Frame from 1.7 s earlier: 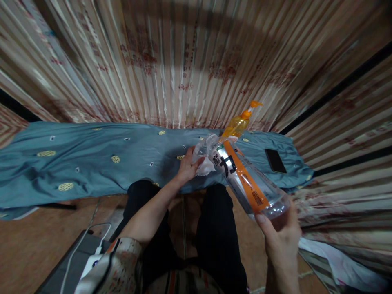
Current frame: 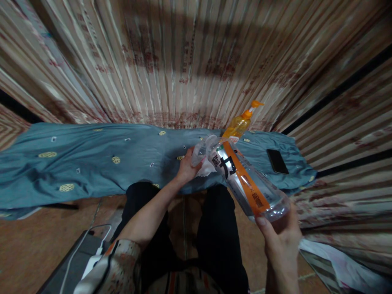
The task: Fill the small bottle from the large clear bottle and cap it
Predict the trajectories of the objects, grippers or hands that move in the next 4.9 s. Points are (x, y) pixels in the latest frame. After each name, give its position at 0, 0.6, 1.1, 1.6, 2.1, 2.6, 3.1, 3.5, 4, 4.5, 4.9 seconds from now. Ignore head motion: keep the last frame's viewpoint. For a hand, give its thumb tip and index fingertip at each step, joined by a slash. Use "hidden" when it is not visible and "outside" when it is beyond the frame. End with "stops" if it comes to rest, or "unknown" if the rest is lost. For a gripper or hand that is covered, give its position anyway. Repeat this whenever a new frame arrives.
right hand: (253, 211)/(275, 190) (256, 212)/(269, 192) (260, 217)/(270, 195) (262, 215)/(278, 193) stops

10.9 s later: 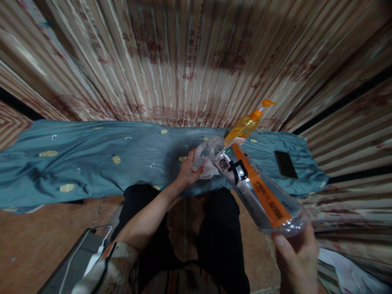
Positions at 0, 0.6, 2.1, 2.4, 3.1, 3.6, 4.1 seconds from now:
right hand: (270, 226)/(287, 200) (269, 226)/(286, 200) (269, 228)/(285, 202) (269, 226)/(286, 202) (269, 228)/(286, 203) (270, 230)/(285, 205) (264, 229)/(280, 204)

